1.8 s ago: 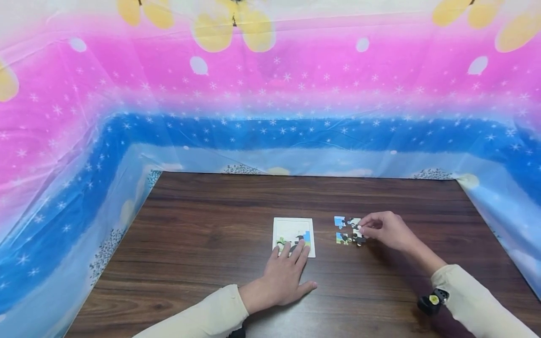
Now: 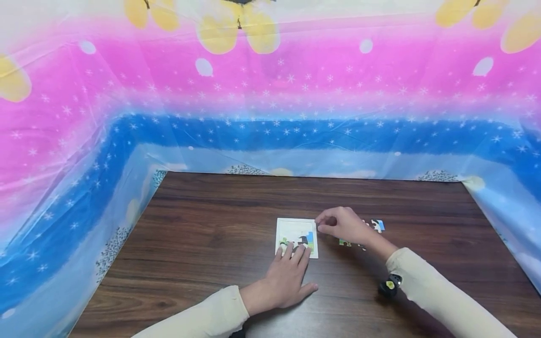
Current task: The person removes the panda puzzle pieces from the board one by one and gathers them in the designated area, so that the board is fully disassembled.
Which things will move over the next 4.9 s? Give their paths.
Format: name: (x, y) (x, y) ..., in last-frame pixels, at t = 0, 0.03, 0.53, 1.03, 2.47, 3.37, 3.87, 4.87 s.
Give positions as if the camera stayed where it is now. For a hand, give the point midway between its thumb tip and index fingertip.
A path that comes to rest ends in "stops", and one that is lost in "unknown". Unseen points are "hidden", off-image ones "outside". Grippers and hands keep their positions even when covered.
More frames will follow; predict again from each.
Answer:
blue and black puzzle edge piece: (307, 238) (307, 238) (306, 239) (306, 239) (365, 238) (383, 243) stops
right hand: (309, 223) (308, 223) (297, 228) (296, 230) (355, 225) (369, 236) (357, 228) (286, 228)

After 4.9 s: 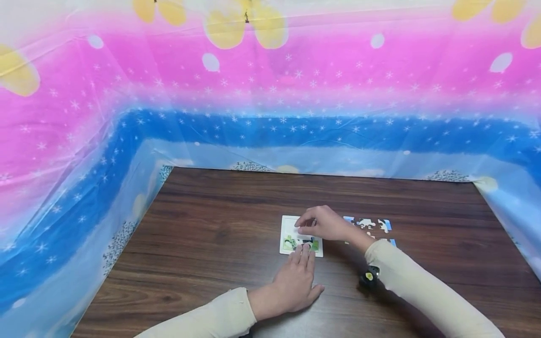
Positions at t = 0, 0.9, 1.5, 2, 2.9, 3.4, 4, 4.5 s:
green and black puzzle corner piece: (289, 243) (288, 243) (290, 238) (328, 235) (354, 255) stops
right hand: (291, 226) (282, 235) (285, 227) (318, 225) (344, 245) (343, 247) (332, 237) (312, 231)

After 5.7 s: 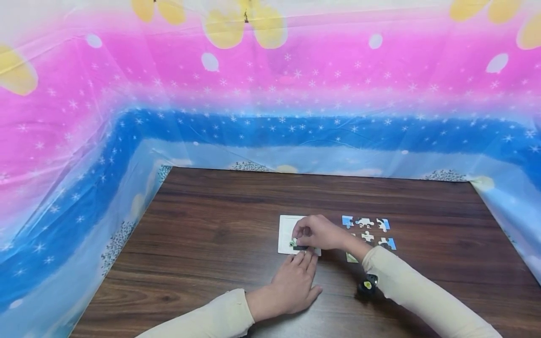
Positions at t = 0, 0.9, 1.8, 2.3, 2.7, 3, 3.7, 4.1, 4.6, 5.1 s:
black, white and green puzzle edge piece: (298, 244) (338, 235) (370, 257) stops
left hand: (312, 265) (311, 262) (310, 263) (311, 263) (310, 263) (308, 262) (294, 260) (294, 260) unknown
right hand: (289, 237) (329, 228) (359, 248) (358, 250) (354, 243) (344, 239) (318, 235) (307, 235) stops

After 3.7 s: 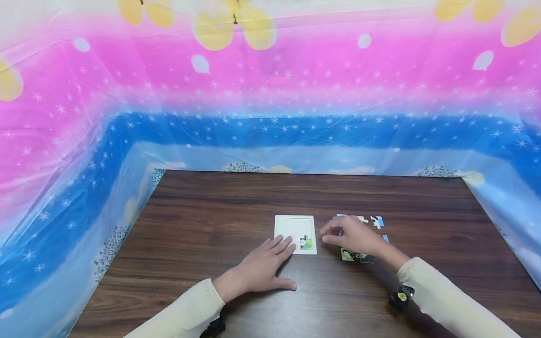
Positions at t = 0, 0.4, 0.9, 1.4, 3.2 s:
right hand: (313, 234) (302, 235) stops

